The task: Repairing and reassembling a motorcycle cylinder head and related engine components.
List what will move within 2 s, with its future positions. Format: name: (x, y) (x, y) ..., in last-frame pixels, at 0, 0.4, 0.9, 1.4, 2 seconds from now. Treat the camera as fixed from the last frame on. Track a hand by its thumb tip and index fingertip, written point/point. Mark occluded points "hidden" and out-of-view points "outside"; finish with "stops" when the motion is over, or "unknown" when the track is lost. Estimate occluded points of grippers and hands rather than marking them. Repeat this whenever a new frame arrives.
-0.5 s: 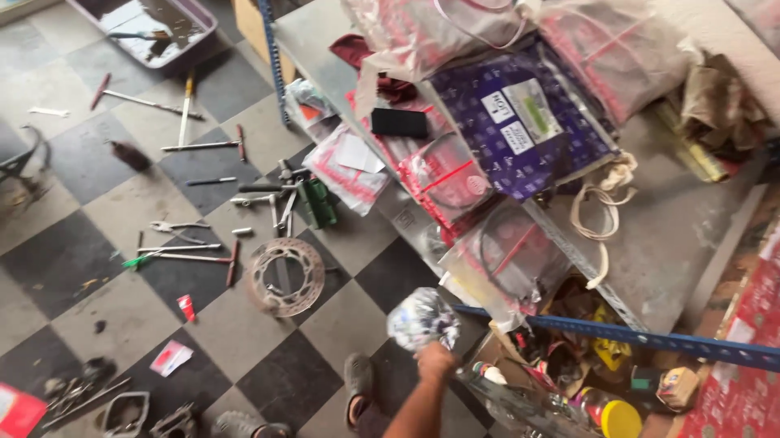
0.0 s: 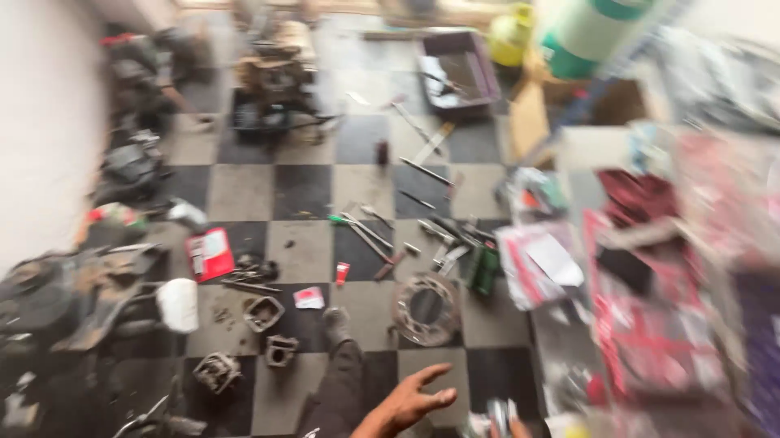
crumpled printed plastic wrapper: hidden (327, 271) (216, 257) (310, 228) (302, 228)
small round metal piston: hidden hidden (300, 213) (275, 180) (319, 191)
left hand: (450, 398)/(442, 375) (339, 276)/(337, 247) (212, 250)/(212, 249) (298, 223)/(300, 228) (294, 220)/(297, 222)

